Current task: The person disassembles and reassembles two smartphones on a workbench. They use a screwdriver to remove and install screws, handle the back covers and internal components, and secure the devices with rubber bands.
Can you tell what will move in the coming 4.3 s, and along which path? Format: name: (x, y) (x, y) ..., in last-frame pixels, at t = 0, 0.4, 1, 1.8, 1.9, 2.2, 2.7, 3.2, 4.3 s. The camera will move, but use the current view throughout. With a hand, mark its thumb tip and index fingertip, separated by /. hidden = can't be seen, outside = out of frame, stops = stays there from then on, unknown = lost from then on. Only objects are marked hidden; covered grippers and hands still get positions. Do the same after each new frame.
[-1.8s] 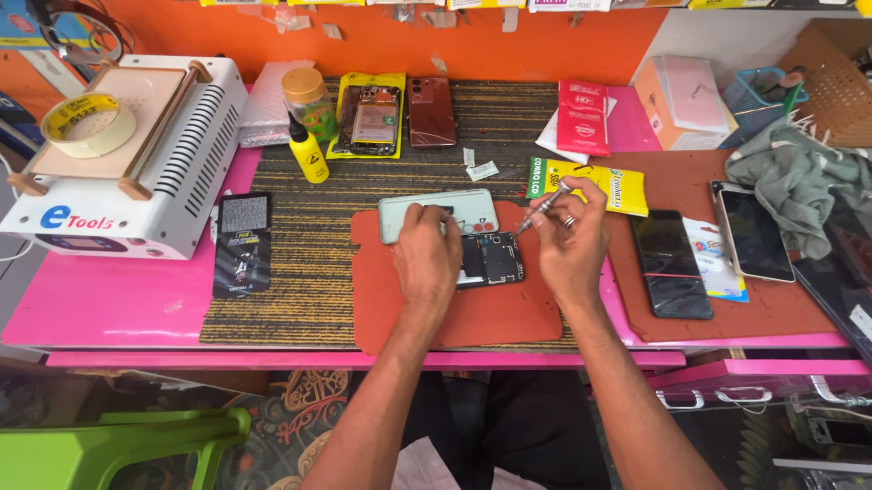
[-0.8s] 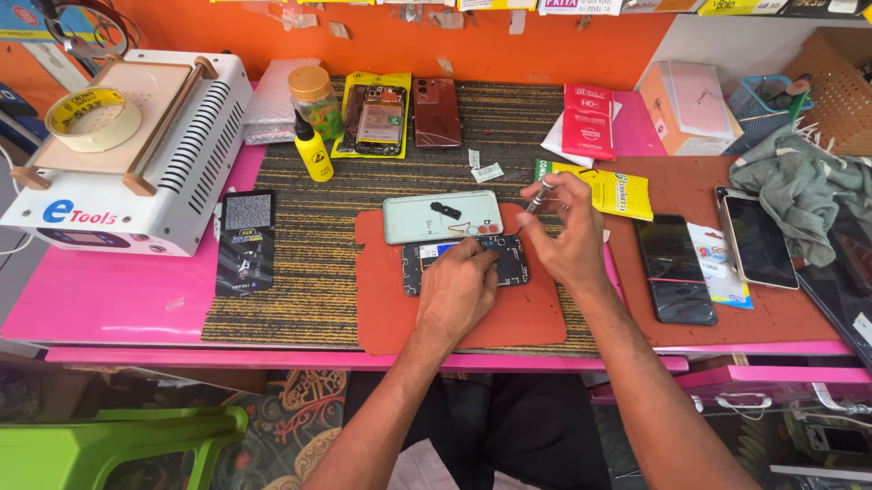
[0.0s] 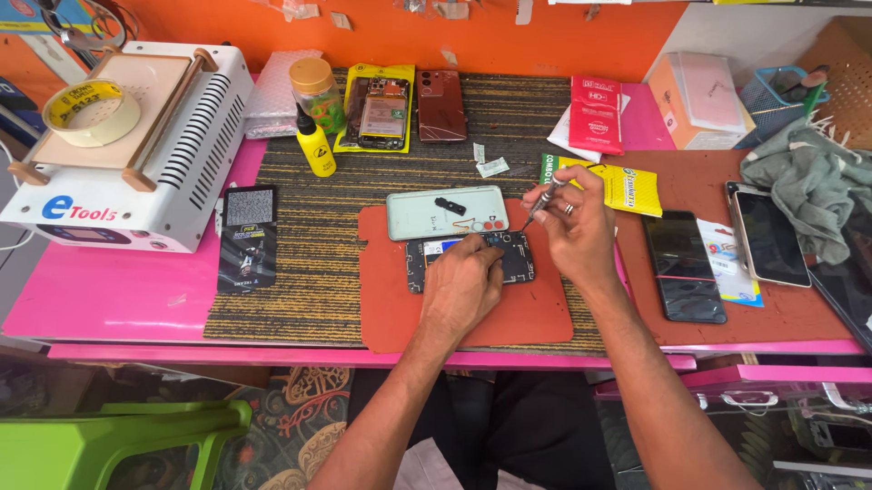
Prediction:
left hand: (495, 263)/(498, 255) (494, 262)/(497, 253) (494, 264)/(496, 257) (493, 264)/(497, 256) (499, 261)/(501, 250) (579, 370)/(552, 229) outside/(592, 437) outside/(528, 489) (419, 296)/(399, 266)
right hand: (539, 210)/(559, 173) (544, 211)/(570, 171) (540, 211)/(564, 171) (540, 209)/(567, 171) (539, 210)/(565, 172) (549, 196)/(565, 170) (538, 207)/(570, 166) (536, 200)/(567, 164) (534, 205)/(539, 174)

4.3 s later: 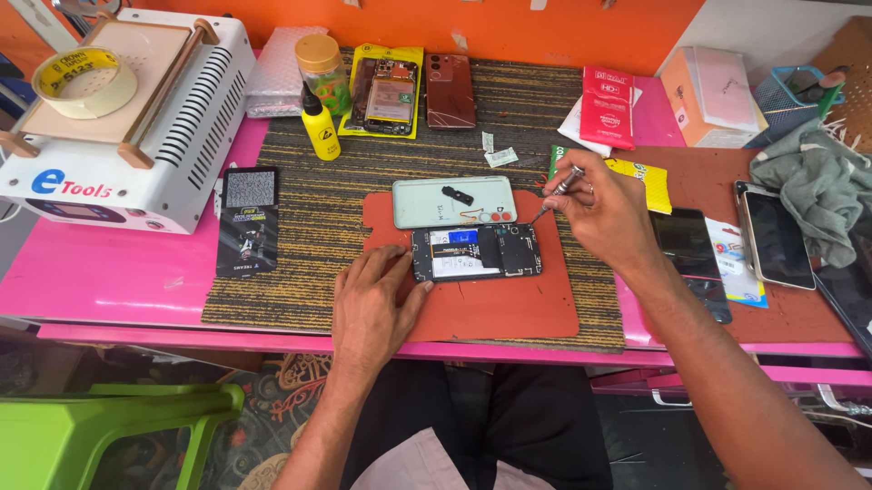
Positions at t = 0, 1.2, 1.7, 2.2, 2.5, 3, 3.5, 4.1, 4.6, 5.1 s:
silver precision screwdriver: (559, 192) (556, 194) (554, 190) (534, 202) (544, 205) (547, 201) (546, 205) (574, 207) (576, 236) (599, 234)
left hand: (427, 286)/(407, 255) (426, 287)/(406, 257) (427, 287)/(407, 256) (423, 286)/(405, 256) (424, 288)/(407, 258) (425, 288)/(407, 258) (423, 289)/(407, 257) (428, 276)/(413, 244) (534, 220)/(545, 212) (484, 198)/(469, 198)
right hand: (550, 196)/(558, 163) (551, 196)/(554, 164) (545, 191)/(553, 172) (537, 203)/(546, 188) (537, 196)/(572, 187) (545, 203)/(526, 200) (549, 184)/(567, 196) (571, 215)/(569, 200) (579, 237)/(583, 237) (592, 240)/(637, 220)

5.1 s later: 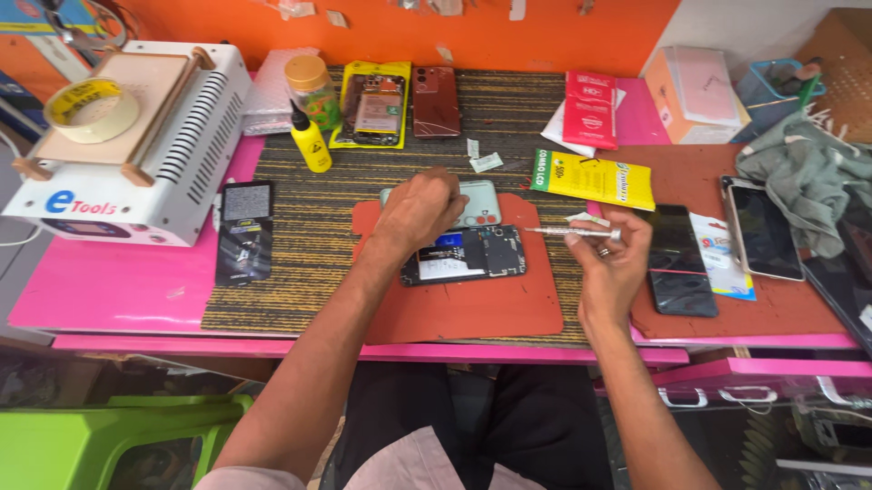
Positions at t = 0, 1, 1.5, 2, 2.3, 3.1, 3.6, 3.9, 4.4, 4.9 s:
silver precision screwdriver: (575, 231) (474, 200) (486, 204) (495, 211) (492, 204) (486, 212) (493, 207) (493, 208) (498, 208) (542, 210)
left hand: (462, 201)/(449, 202) (482, 216)/(488, 201) (480, 217)/(494, 200) (491, 225)/(498, 199) (485, 226)/(486, 204) (480, 230)/(473, 215) (480, 236)/(478, 216) (465, 241)/(471, 208) (472, 259)/(477, 246) (479, 250)/(471, 240)
right hand: (569, 238)/(610, 216) (560, 238)/(571, 213) (551, 239)/(563, 213) (536, 232)/(552, 202) (483, 203)/(498, 176) (472, 225)/(491, 182) (484, 220)/(501, 175) (477, 223)/(504, 176) (487, 222)/(513, 174) (527, 219)/(576, 188)

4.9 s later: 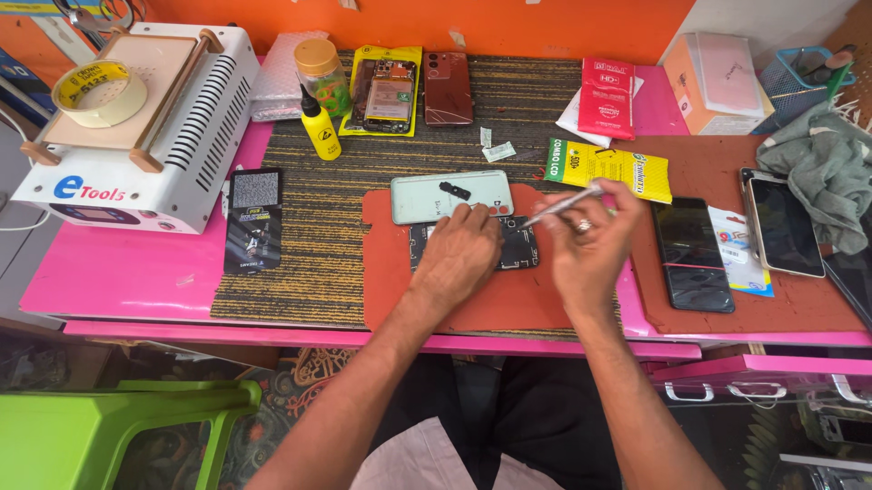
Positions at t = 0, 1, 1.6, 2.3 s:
silver precision screwdriver: (563, 204) (579, 221) (576, 210) (556, 182)
mint green phone back cover: (451, 196) (443, 168) (436, 164) (436, 164)
opened black smartphone with exposed battery: (473, 245) (473, 245) (477, 247) (455, 211)
left hand: (496, 244)/(487, 233) (392, 200)/(400, 130) (471, 271)/(483, 190) (463, 238)/(451, 166)
right hand: (547, 213)/(599, 181) (572, 225)/(619, 202) (565, 215)/(624, 182) (548, 184)/(586, 148)

